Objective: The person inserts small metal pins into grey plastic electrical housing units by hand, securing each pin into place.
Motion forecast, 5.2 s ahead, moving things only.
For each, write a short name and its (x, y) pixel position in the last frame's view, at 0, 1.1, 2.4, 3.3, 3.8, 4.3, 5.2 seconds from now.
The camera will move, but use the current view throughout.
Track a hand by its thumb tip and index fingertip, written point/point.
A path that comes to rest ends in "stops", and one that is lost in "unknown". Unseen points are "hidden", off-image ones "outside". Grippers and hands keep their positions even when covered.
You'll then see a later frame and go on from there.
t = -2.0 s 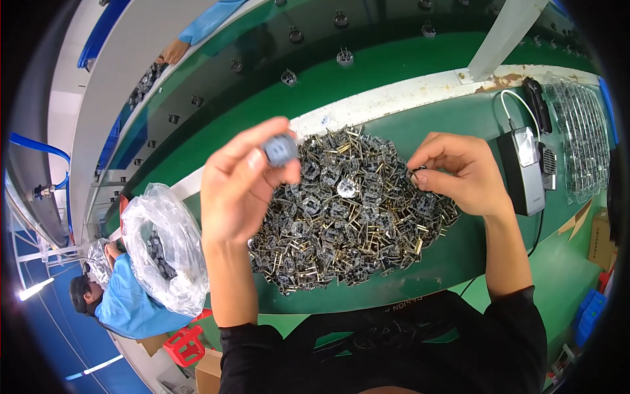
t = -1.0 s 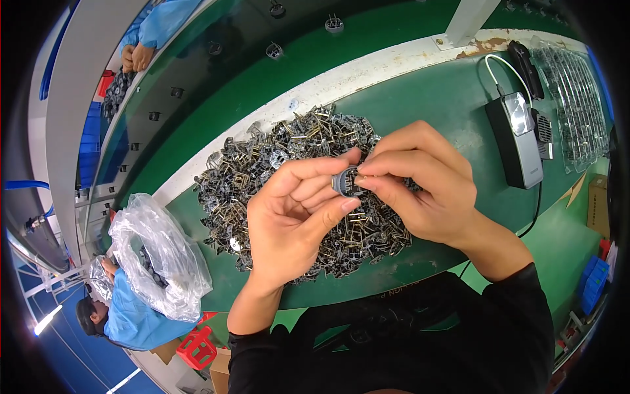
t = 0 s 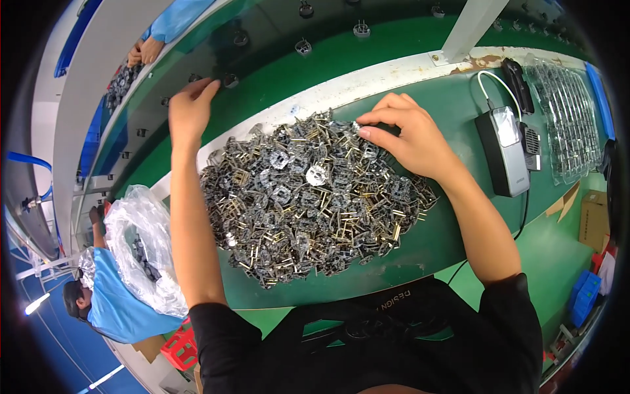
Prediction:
grey plastic housing: hidden hidden (314, 159) (355, 177) (347, 176) (350, 180) (257, 70)
grey plastic housing: hidden hidden (288, 172) (337, 192) (322, 188) (326, 190) (242, 107)
metal pin insert: (356, 128) (390, 116) (368, 162) (354, 176) (343, 177) (353, 177) (278, 86)
left hand: (213, 88)/(208, 87) (166, 241)/(161, 232) (303, 183)/(294, 155) (333, 173)/(344, 169) (347, 184)/(349, 173) (342, 197)/(349, 174) (243, 76)/(243, 77)
right hand: (367, 136)/(365, 123) (404, 111)/(396, 102) (375, 179)/(376, 159) (369, 182)/(372, 171) (364, 178)/(364, 168) (366, 181)/(366, 171) (390, 117)/(383, 105)

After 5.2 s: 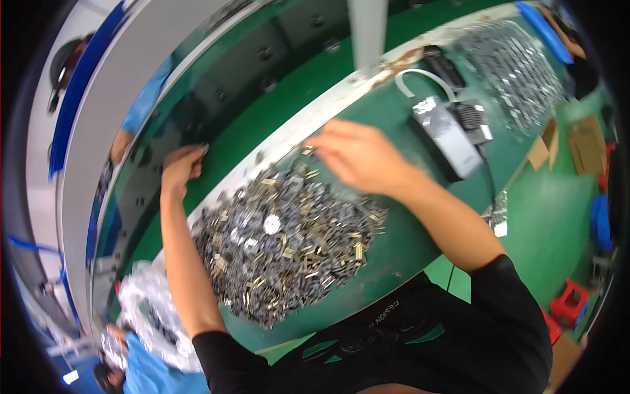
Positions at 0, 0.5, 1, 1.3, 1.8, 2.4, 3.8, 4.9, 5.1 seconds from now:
grey plastic housing: (203, 182) (182, 165) (209, 208) (239, 223) (236, 218) hidden hidden hidden hidden
metal pin insert: (216, 165) (203, 147) (203, 147) (203, 147) (203, 147) hidden hidden hidden hidden
metal pin insert: hidden hidden hidden hidden hidden hidden hidden (332, 125) (345, 116)
left hand: (199, 151)/(201, 152) (180, 156)/(181, 151) (231, 214)/(208, 189) (261, 224)/(225, 213) (259, 219)/(227, 202) (187, 156)/(185, 149) (155, 308)/(147, 296) (164, 310)/(164, 308) (158, 317)/(152, 317)
right hand: (321, 155)/(311, 147) (258, 168)/(245, 170) (269, 171)/(253, 166) (242, 221)/(239, 210) (242, 214)/(237, 209) (298, 176)/(286, 161) (310, 143)/(302, 132) (335, 126)/(329, 120) (346, 114)/(341, 109)

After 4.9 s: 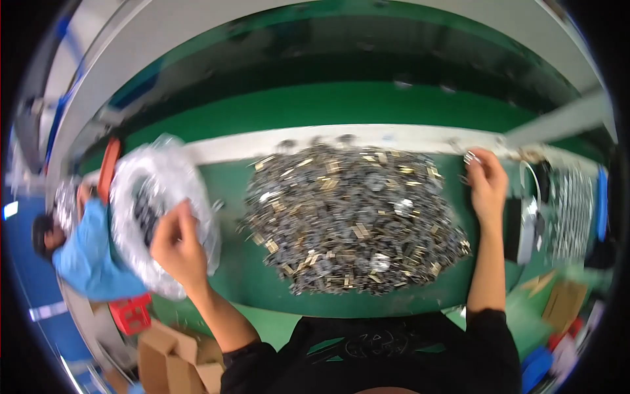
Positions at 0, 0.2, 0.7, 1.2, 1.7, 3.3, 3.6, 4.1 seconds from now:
grey plastic housing: hidden hidden hidden hidden hidden (424, 203) (422, 209) (309, 78)
metal pin insert: (471, 158) (478, 161) (476, 155) (470, 160) (467, 162) (433, 203) (424, 205) hidden
left hand: (180, 205)/(178, 200) (153, 201)/(144, 196) (152, 201)/(148, 194) (188, 199)/(184, 190) (186, 210)/(177, 197) (420, 221)/(434, 185) (418, 222)/(432, 188) (319, 75)/(319, 71)
right hand: (473, 161)/(470, 152) (483, 159)/(481, 152) (478, 152)/(476, 147) (472, 158)/(470, 152) (467, 160)/(465, 155) (440, 211)/(449, 203) (436, 211)/(446, 204) (446, 153)/(445, 127)

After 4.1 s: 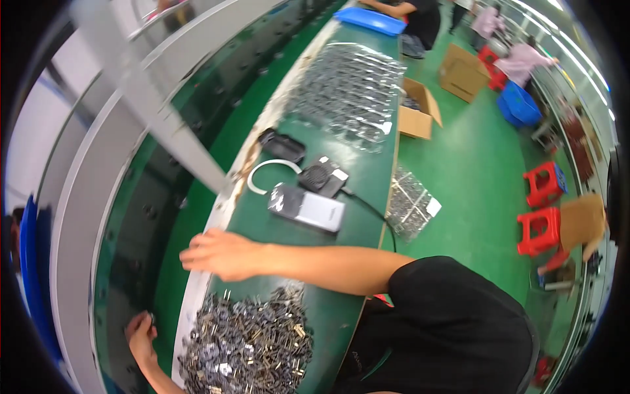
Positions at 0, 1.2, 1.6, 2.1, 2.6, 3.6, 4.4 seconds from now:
grey plastic housing: (151, 317) (153, 304) stops
grey plastic housing: hidden (226, 338) (238, 336) (162, 327) (163, 286) stops
grey plastic housing: hidden hidden hidden hidden hidden outside (214, 344)
metal pin insert: hidden (228, 328) (234, 336) (161, 326) (162, 284) stops
left hand: (147, 318)/(145, 313) (225, 353)/(197, 337) (237, 356)/(207, 335) (161, 336)/(154, 326) (143, 354)/(146, 357) outside (203, 352)/(190, 342)
right hand: (214, 269)/(191, 266) (214, 341)/(202, 338) (218, 345)/(208, 343) (222, 274)/(210, 273) (238, 255)/(233, 254) (238, 307)/(229, 306) (232, 324)/(214, 322)

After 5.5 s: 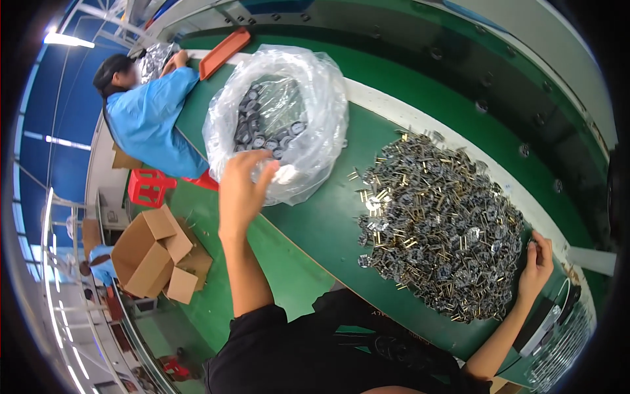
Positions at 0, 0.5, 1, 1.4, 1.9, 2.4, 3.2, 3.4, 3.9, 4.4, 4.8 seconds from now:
grey plastic housing: hidden hidden hidden hidden hidden (504, 164) (545, 226) (541, 225) (519, 142) (550, 181) (550, 181)
grey plastic housing: hidden hidden hidden hidden hidden (453, 143) (535, 210) (527, 206) (507, 165) (492, 142) (484, 130)
metal pin insert: hidden hidden hidden hidden hidden (529, 252) (548, 224) (540, 219) (502, 133) hidden hidden
left hand: (273, 163)/(266, 154) (259, 169)/(245, 186) (218, 165)/(221, 155) (208, 173)/(180, 166) (301, 128)/(297, 114) (471, 179)/(498, 144) (532, 240)/(558, 212) (527, 235)/(553, 205) (503, 130)/(510, 122) (482, 125)/(478, 121) (494, 132)/(488, 126)
right hand: (532, 245)/(534, 234) (533, 241)/(535, 231) (533, 241)/(535, 232) (531, 241)/(533, 231) (533, 244)/(533, 236) (536, 249)/(541, 240) (545, 230)/(553, 228) (539, 226)/(550, 222) (530, 249)/(532, 238) (500, 217)/(499, 203) (509, 222)/(513, 210)

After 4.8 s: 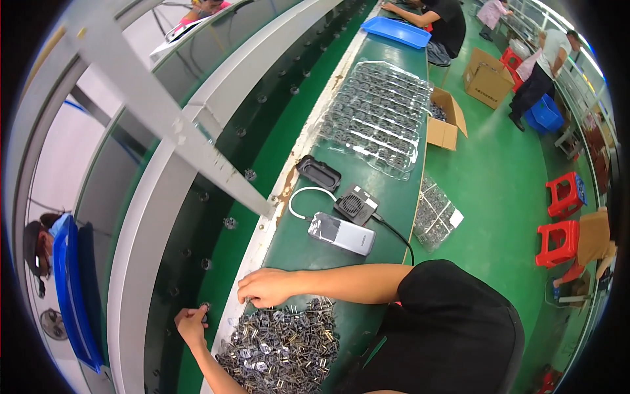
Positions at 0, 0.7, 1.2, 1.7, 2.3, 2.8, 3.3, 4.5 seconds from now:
grey plastic housing: (205, 313) (195, 349) (217, 351) (224, 341) (190, 332) stops
metal pin insert: hidden (216, 319) (225, 334) (229, 330) (190, 331) stops
metal pin insert: hidden hidden hidden hidden hidden hidden (275, 274) (254, 365)
left hand: (203, 307)/(200, 313) (187, 360)/(182, 337) (221, 360)/(201, 341) (226, 347)/(212, 334) (192, 319)/(185, 318) outside outside (251, 369)/(260, 377)
right hand: (257, 303)/(247, 301) (208, 339)/(202, 334) (216, 349)/(211, 349) (231, 340)/(219, 338) (284, 297)/(275, 298) (285, 280)/(275, 285) (277, 274)/(270, 274) (258, 360)/(247, 361)

